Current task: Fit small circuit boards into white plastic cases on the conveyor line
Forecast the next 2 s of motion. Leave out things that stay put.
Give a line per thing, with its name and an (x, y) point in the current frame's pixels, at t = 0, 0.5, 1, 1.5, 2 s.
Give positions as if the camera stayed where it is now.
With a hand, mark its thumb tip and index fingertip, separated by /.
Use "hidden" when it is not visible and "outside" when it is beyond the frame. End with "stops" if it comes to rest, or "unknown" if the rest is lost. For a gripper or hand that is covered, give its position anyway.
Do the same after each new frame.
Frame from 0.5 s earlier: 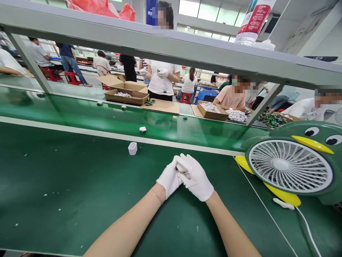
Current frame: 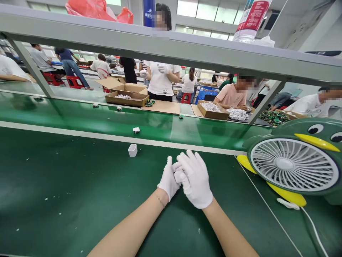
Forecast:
small circuit board with white plastic base: (179, 176) (186, 178) (188, 160) (198, 156) (198, 156)
left hand: (175, 157)/(190, 159) (175, 159)/(194, 162) (165, 154)/(180, 151) (163, 151)/(176, 150) (162, 150)/(175, 148)
right hand: (182, 173)/(180, 156) (203, 160)/(198, 147) (192, 163)/(188, 151) (209, 153)/(200, 148) (204, 154)/(198, 149)

